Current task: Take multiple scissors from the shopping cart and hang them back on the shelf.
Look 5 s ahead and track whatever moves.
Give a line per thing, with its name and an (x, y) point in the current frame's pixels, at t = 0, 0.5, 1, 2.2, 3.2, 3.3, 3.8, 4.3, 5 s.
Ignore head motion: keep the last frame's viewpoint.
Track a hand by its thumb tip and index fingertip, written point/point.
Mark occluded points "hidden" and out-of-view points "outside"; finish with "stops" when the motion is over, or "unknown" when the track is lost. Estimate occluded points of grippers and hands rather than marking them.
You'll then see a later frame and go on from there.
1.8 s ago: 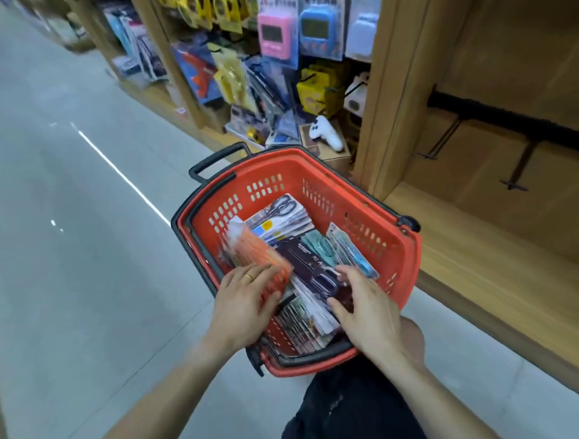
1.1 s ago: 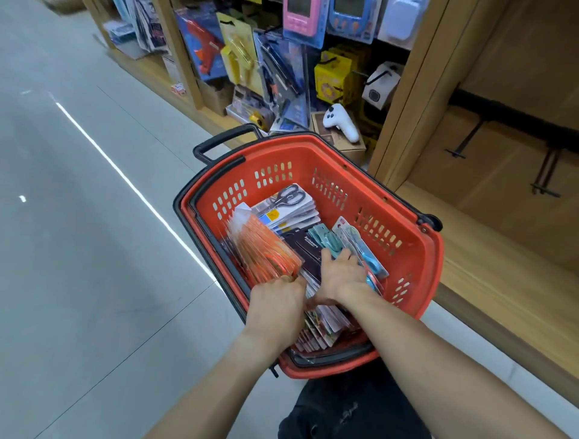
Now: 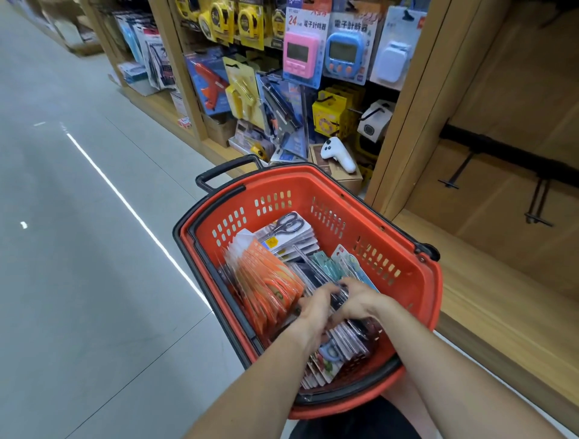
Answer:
black scissors pack: (327, 290) (338, 294) (362, 286) hidden hidden hidden hidden hidden hidden
black scissors pack: hidden hidden (339, 308) outside outside outside outside outside outside
left hand: (339, 287)/(315, 299) (345, 308)/(297, 296) (335, 286)/(326, 279) outside outside outside outside outside outside
right hand: (329, 325)/(340, 280) (349, 322)/(343, 287) (347, 282)/(361, 280) outside outside outside outside outside outside

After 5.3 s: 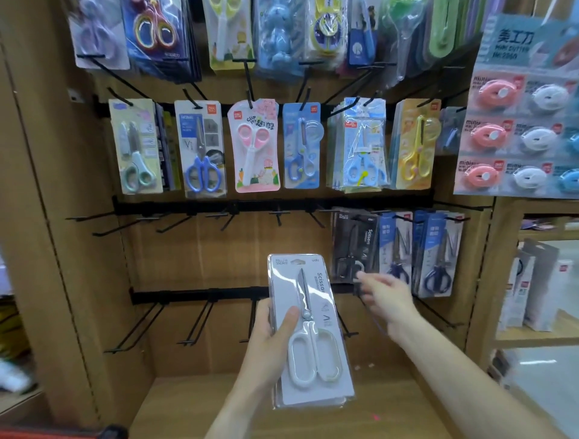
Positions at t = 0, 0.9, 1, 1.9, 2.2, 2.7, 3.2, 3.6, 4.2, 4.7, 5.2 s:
white scissors pack: (310, 329) (368, 291) (375, 281) (366, 259) (351, 253) (351, 253) (351, 253) hidden hidden hidden hidden
white scissors pack: hidden (317, 332) (314, 331) (314, 326) (326, 323) (374, 286) (365, 262) (358, 245) stops
left hand: (296, 306)/(292, 301) (297, 305)/(304, 305) (293, 304)/(299, 302) (299, 318)/(299, 299) (313, 329)/(311, 303) (330, 315)/(310, 281) (318, 317)/(310, 290) (238, 327)/(239, 301) outside outside outside
right hand: (356, 273)/(362, 277) (381, 285)/(383, 277) (385, 272)/(391, 264) (376, 254)/(381, 254) (354, 298)/(361, 292) (387, 290)/(400, 273) (376, 264)/(386, 250) (270, 314)/(280, 296) outside outside outside

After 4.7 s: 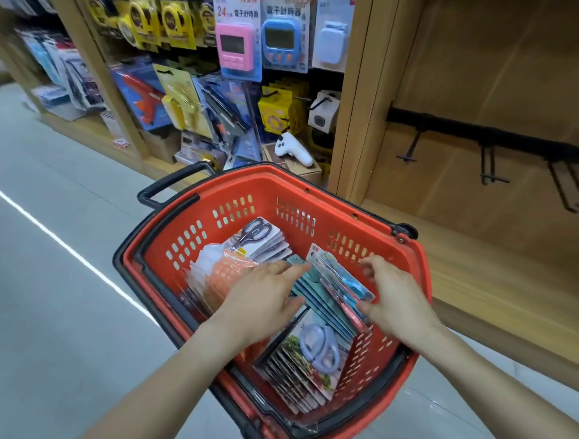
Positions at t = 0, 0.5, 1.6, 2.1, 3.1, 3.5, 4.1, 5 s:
pink scissors pack: hidden hidden (364, 236) outside outside outside outside outside
left hand: (304, 292)/(310, 257) (293, 277)/(305, 260) (344, 219)/(341, 215) outside outside outside outside outside
right hand: (356, 306)/(361, 262) (333, 286)/(334, 270) (344, 223)/(361, 203) outside outside outside outside outside

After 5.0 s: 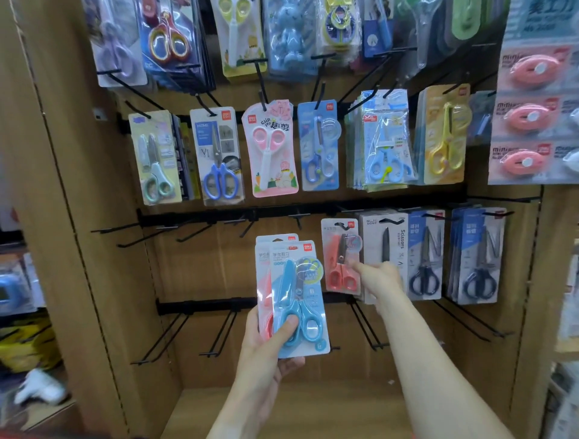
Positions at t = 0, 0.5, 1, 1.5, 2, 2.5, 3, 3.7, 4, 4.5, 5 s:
pink scissors pack: (341, 256) (328, 248) (328, 248) hidden hidden hidden hidden hidden hidden hidden hidden
small blue scissors pack: (299, 299) (305, 312) (346, 278) (337, 266) (309, 263) (309, 263) (309, 263) hidden hidden hidden hidden
pink scissors pack: (264, 291) (274, 301) (275, 303) (273, 299) (279, 299) (273, 298) (274, 299) (278, 298) (297, 293) (348, 278) (350, 270)
small blue scissors pack: hidden hidden (247, 255) (236, 254) (264, 293) (303, 282) (327, 288) (287, 287) stops
left hand: (298, 317)/(281, 299) (305, 314)/(292, 306) (280, 309)/(275, 301) (277, 306)/(274, 297) (282, 307)/(287, 296) (280, 305)/(282, 293) (292, 322)/(283, 298) (295, 320)/(287, 297) (311, 325)/(304, 304) (310, 341)/(300, 307) (299, 341)/(296, 312)
right hand: (348, 260)/(361, 268) (319, 303)/(328, 299) (364, 268)/(369, 262) (350, 260)/(357, 265) (307, 298)/(304, 302) (338, 286)/(334, 276) (364, 283)/(356, 275) (305, 285)/(315, 290) (304, 311)/(305, 292) (348, 288)/(348, 279) (355, 280)/(367, 289)

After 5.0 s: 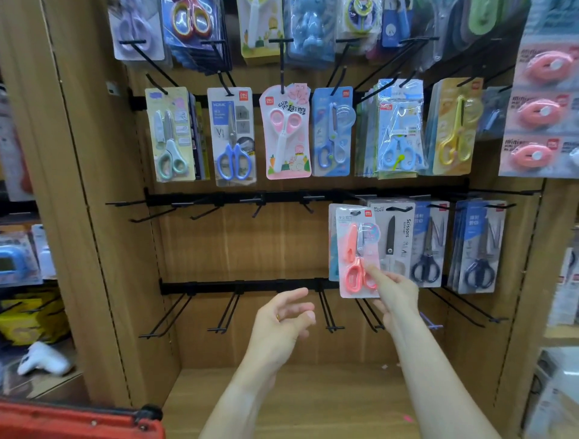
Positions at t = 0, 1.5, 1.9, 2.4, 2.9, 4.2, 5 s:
pink scissors pack: (359, 253) hidden hidden hidden (350, 239) stops
teal scissors pack: hidden outside outside outside outside (319, 300) (316, 258)
teal scissors pack: hidden hidden hidden outside (195, 307) (279, 302) (260, 304)
large blue scissors pack: hidden hidden hidden outside (186, 308) (261, 310) (224, 306)
teal scissors pack: hidden hidden hidden outside (177, 308) (250, 306) (211, 287)
left hand: (310, 316)/(307, 289) outside outside outside (217, 349)/(202, 272) (296, 302)/(289, 288) (253, 302)/(241, 283)
right hand: (362, 263)/(373, 272) outside outside outside (154, 249)/(183, 267) (318, 289)/(323, 272) (319, 258)/(328, 244)

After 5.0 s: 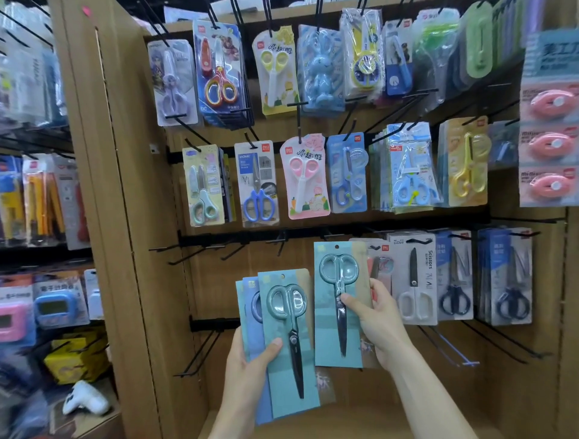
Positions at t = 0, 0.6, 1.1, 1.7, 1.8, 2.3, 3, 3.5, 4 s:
teal scissors pack: (342, 304) (330, 293) (322, 287) (318, 262) (318, 262) (318, 262) hidden hidden hidden
teal scissors pack: (289, 342) (284, 339) (297, 338) (306, 342) (309, 342) (336, 322) (336, 298) (334, 289) (328, 273)
large blue scissors pack: (255, 344) (244, 346) (259, 346) (269, 346) (276, 346) (287, 343) (284, 337) (291, 339) (303, 343)
teal scissors pack: (242, 326) (231, 328) (246, 325) (257, 326) (263, 326) hidden hidden hidden hidden
left hand: (282, 340)/(270, 321) (270, 340)/(259, 323) (285, 339)/(273, 324) (294, 343)/(282, 321) (301, 345)/(289, 323) (282, 325)/(280, 315) (274, 319)/(272, 309) (282, 322)/(279, 312) (297, 327)/(294, 318)
right hand: (343, 294)/(351, 280) (341, 281)/(345, 272) (337, 278)/(344, 267) (334, 303)/(336, 303) (322, 323)/(325, 320) (345, 311)/(344, 302) (343, 287)/(346, 282) (338, 280)/(339, 279) (320, 324)/(327, 322)

